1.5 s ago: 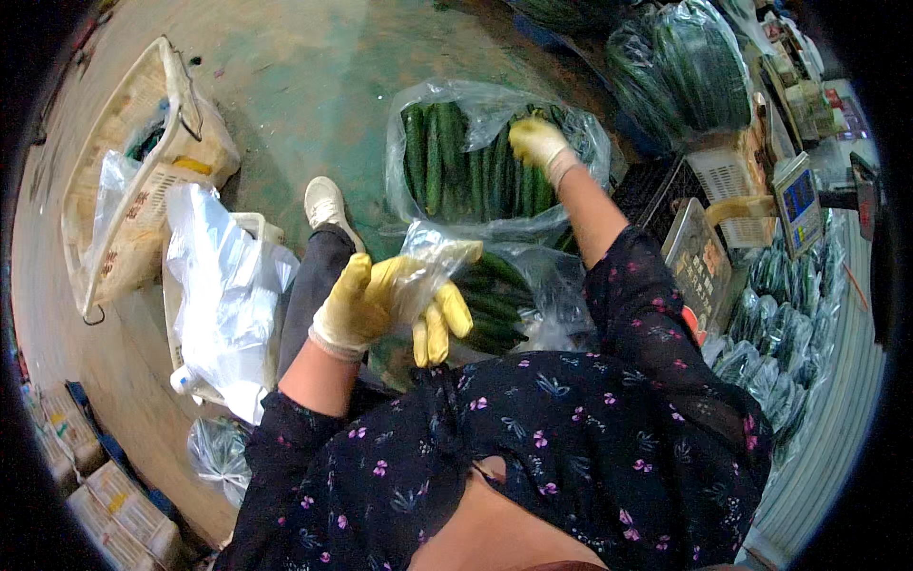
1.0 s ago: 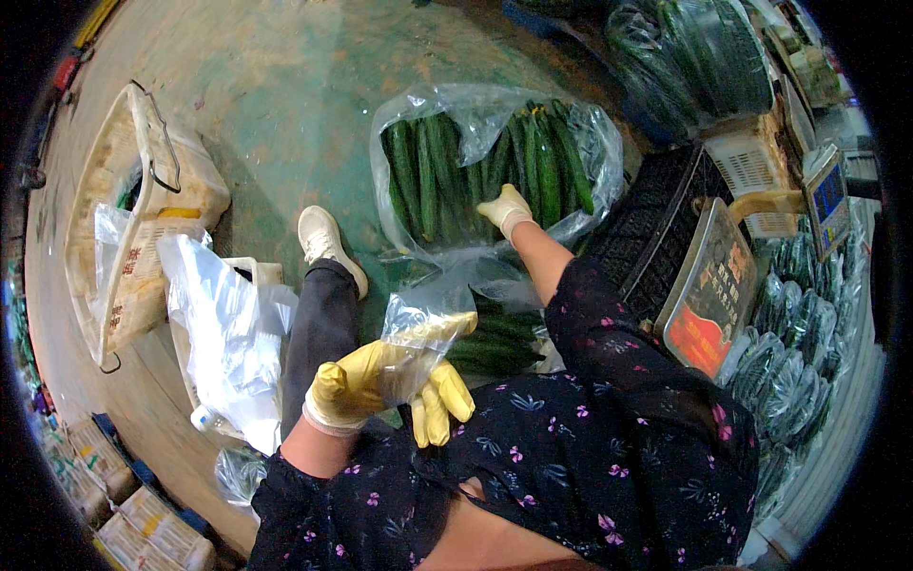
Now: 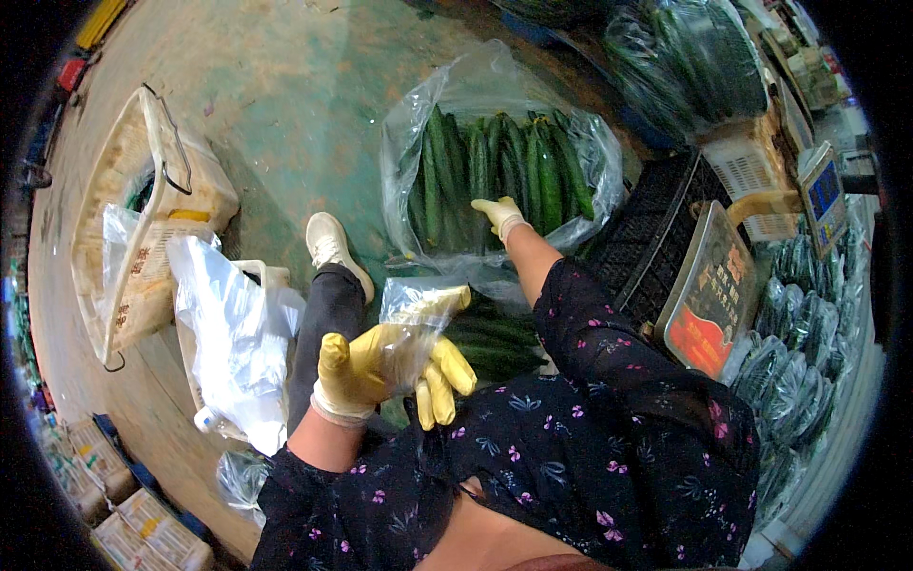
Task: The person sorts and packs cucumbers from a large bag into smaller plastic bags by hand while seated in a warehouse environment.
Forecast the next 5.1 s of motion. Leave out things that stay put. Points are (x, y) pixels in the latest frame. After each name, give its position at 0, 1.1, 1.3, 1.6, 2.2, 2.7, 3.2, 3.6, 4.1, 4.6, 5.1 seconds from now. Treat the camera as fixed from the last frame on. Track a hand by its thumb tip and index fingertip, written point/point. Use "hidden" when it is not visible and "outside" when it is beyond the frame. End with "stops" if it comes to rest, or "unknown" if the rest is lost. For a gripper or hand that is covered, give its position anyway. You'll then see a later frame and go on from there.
small clear plastic bag of cucumbers: (478, 328) (490, 349) (486, 349) (490, 341) (476, 323) (486, 353) (495, 343) (493, 329) (492, 330) (492, 325) (494, 317)
green cucumber: (481, 167) (539, 271) (487, 318) hidden hidden hidden hidden hidden hidden hidden hidden
long curved cucumber: hidden hidden hidden hidden (478, 167) (552, 233) hidden hidden hidden hidden hidden
thick green cucumber: (549, 183) (549, 183) (549, 183) (549, 183) (549, 183) (549, 183) (549, 183) (539, 172) (496, 177) (455, 189) (455, 189)
left hand: (316, 348)/(455, 303) (278, 321)/(409, 255) (273, 326)/(414, 260) (295, 353)/(428, 281) (302, 357)/(436, 285) (292, 319)/(418, 258) (299, 342)/(435, 281) (320, 367)/(454, 302) (323, 364)/(455, 302) (318, 357)/(449, 292) (313, 356)/(451, 294)
right hand: (473, 204)/(491, 206) (480, 328)/(463, 306) (523, 336)/(511, 312) (512, 199)/(500, 200) (495, 178)/(488, 194) (502, 334)/(466, 307) (531, 323)/(523, 308) (529, 205)/(553, 196) (486, 188)/(498, 185) (505, 201)/(525, 191) (532, 192)/(527, 194)

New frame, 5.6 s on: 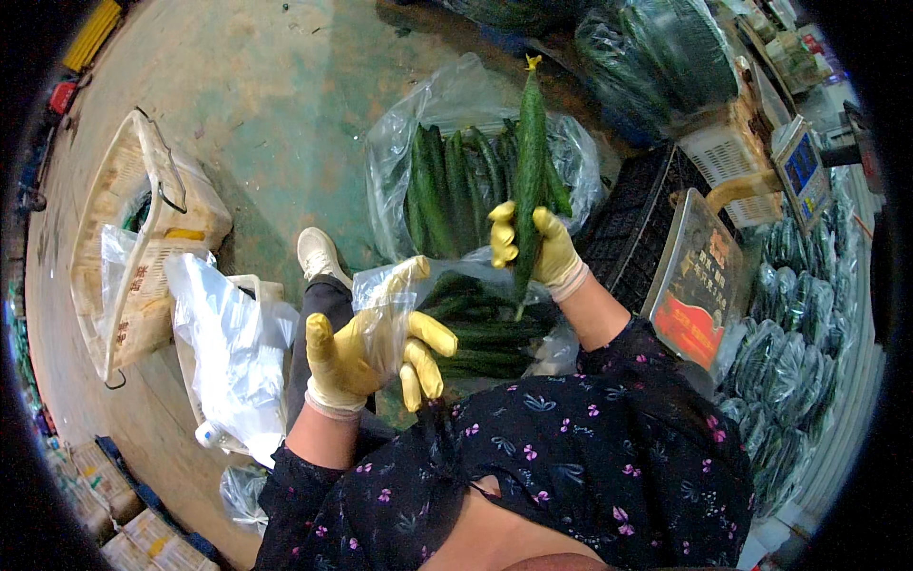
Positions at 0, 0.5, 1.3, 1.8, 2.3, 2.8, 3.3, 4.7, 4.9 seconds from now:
small clear plastic bag of cucumbers: (478, 321) (480, 332) (472, 299) (471, 299) (475, 299) (474, 296) (477, 310) (471, 332) (467, 315)
cucumber with yellow blossom: (531, 168) (547, 195) hidden hidden hidden hidden hidden hidden hidden
hooked green cucumber: hidden hidden hidden hidden hidden (493, 178) (530, 141) hidden hidden
left hand: (302, 320)/(421, 268) (307, 317)/(420, 268) (319, 351)/(444, 302) (323, 343)/(448, 299) (329, 343)/(451, 301) (326, 347)/(450, 304) (308, 320)/(414, 263) (251, 354)/(413, 306) (253, 354)/(409, 297)
right hand: (547, 209)/(496, 213) (541, 165)/(526, 170) (485, 190)/(505, 179) (458, 205)/(479, 193) (475, 207)/(475, 224) (485, 197)/(493, 218) (542, 169)/(539, 168) (544, 189)/(552, 184) (539, 193)/(562, 188)

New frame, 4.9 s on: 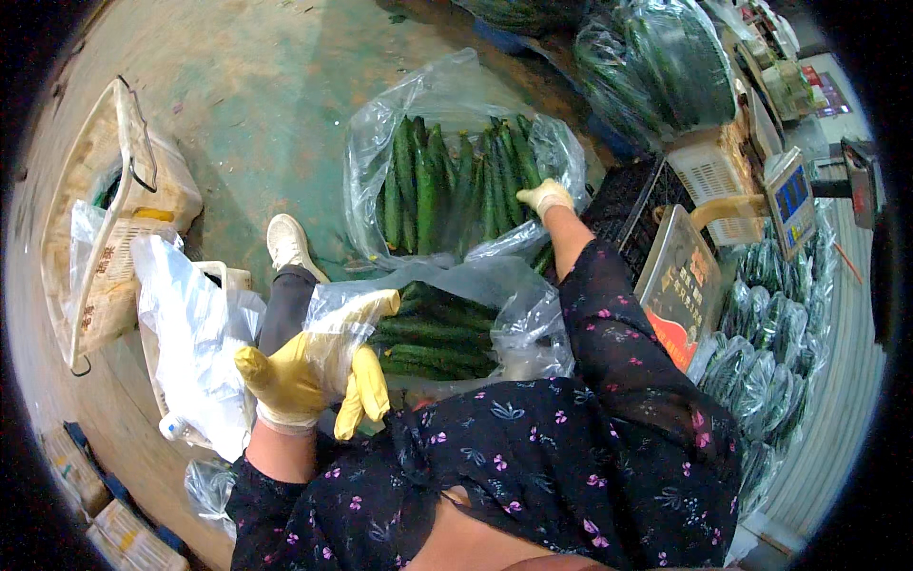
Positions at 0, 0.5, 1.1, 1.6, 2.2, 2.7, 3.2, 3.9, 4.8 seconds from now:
small clear plastic bag of cucumbers: (449, 325) (453, 331) (452, 351) (443, 338) (440, 307) (444, 337) (450, 329) (449, 303) (453, 338)
slightly curved cucumber: (528, 161) (572, 145) (489, 266) hidden hidden hidden hidden hidden hidden
green cucumber: hidden hidden hidden (522, 182) (508, 174) (441, 317) hidden hidden hidden
bright green cucumber with yellow tip: hidden hidden hidden hidden (527, 172) (527, 172) (533, 166) (518, 174) (564, 179)
left hand: (217, 361)/(385, 301) (235, 344)/(396, 289) (224, 321)/(363, 250) (225, 349)/(378, 275) (234, 353)/(397, 283) (220, 331)/(368, 254) (228, 350)/(398, 277) (236, 353)/(407, 285) (240, 321)/(387, 257)
right hand: (521, 195)/(545, 192) (557, 179)/(561, 168) (460, 331)/(434, 308) (476, 299)/(456, 292) (497, 188)/(499, 186) (473, 347)/(448, 323) (517, 190)/(522, 187) (489, 200)/(510, 194) (545, 230)/(504, 208)

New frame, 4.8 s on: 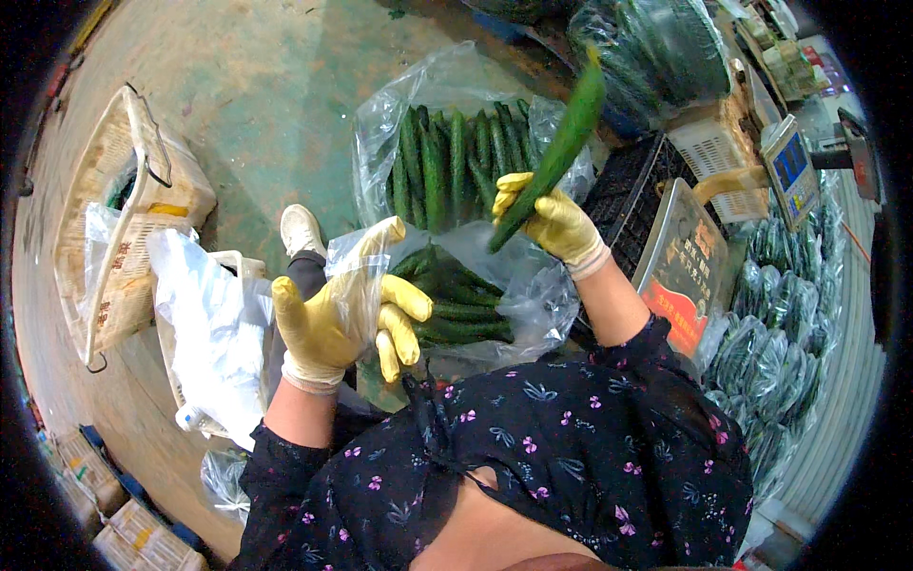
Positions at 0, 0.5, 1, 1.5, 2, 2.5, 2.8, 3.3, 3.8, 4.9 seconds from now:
small clear plastic bag of cucumbers: (459, 297) (455, 317) (453, 331) (451, 371) (460, 414) (451, 371) (430, 353) (443, 321) (463, 309) (477, 272)
bright green cucumber with yellow tip: (559, 151) (448, 297) hidden hidden hidden hidden hidden hidden hidden hidden
left hand: (257, 284)/(394, 226) (250, 281)/(384, 227) (215, 388)/(367, 326) (209, 412)/(331, 346) (219, 469)/(326, 367) (250, 340)/(367, 270) (225, 361)/(355, 280) (226, 347)/(362, 268) (251, 362)/(377, 311) (284, 300)/(397, 266)
right hand: (544, 200)/(505, 183) (466, 316)/(452, 296) (566, 250)/(568, 242) (604, 316)/(612, 306) (639, 395)/(626, 383) (455, 340)/(449, 332) (434, 278)/(434, 256) (399, 298)/(409, 296) (472, 292)/(453, 301) (492, 200)/(507, 195)

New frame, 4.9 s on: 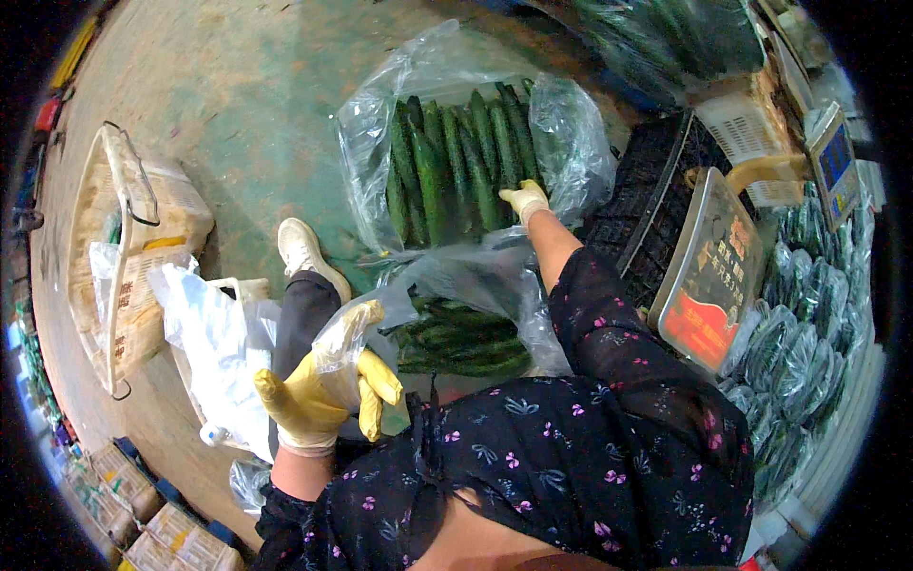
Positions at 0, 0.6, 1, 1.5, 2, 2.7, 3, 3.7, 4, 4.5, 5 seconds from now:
small clear plastic bag of cucumbers: (459, 321) (440, 336) (442, 366) (419, 376) (432, 363) (429, 318) (432, 341) (426, 362) (425, 344) (433, 339) (421, 331)
pair of green cucumbers: (505, 150) (479, 156) (499, 174) (433, 330) hidden hidden hidden hidden hidden hidden hidden
straight green cucumber: hidden hidden hidden hidden (504, 139) (513, 152) (518, 152) hidden hidden hidden hidden
left hand: (243, 387)/(375, 310) (237, 394)/(361, 305) (235, 371)/(338, 290) (196, 389)/(285, 294) (281, 367)/(372, 372) (248, 382)/(364, 327) (225, 400)/(351, 318) (202, 412)/(331, 327) (210, 425)/(358, 342) (217, 422)/(368, 337) (222, 415)/(373, 336)
right hand: (503, 190)/(520, 183) (476, 183)/(473, 188) (499, 240)/(471, 215) (478, 345)/(465, 320) (488, 178)/(468, 179) (506, 175)/(518, 176) (524, 184)/(502, 184) (492, 317)/(466, 310) (504, 157)/(499, 159) (586, 158)/(607, 138) (570, 146)/(602, 126)

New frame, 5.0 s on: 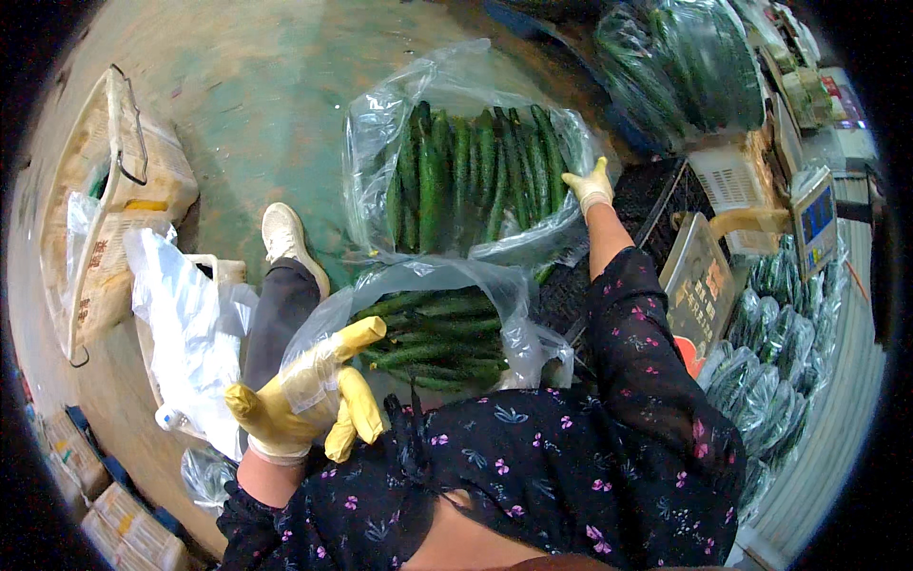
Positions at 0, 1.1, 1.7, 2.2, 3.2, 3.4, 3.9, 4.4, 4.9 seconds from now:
small clear plastic bag of cucumbers: (435, 331) (426, 355) (447, 343) (454, 337) (450, 363) (451, 380) (415, 407) (450, 369) (461, 321)
large green cucumber: hidden hidden hidden hidden (477, 179) (494, 196) (437, 300) hidden hidden
green cucumber: hidden hidden hidden hidden (527, 179) (527, 179) (527, 179) (527, 179) (510, 169)
left hand: (211, 403)/(375, 333) (233, 399)/(390, 327) (236, 401)/(385, 323) (236, 396)/(391, 325) (237, 380)/(393, 317) (233, 372)/(386, 309) (199, 390)/(355, 309) (219, 406)/(379, 332) (240, 401)/(396, 355)
right hand: (566, 175)/(599, 161) (555, 113)/(553, 128) (619, 115)/(632, 86) (542, 231)/(545, 239) (495, 201)/(474, 212) (520, 227)/(469, 241) (473, 301)/(473, 275) (437, 346)/(426, 321) (512, 205)/(528, 189)

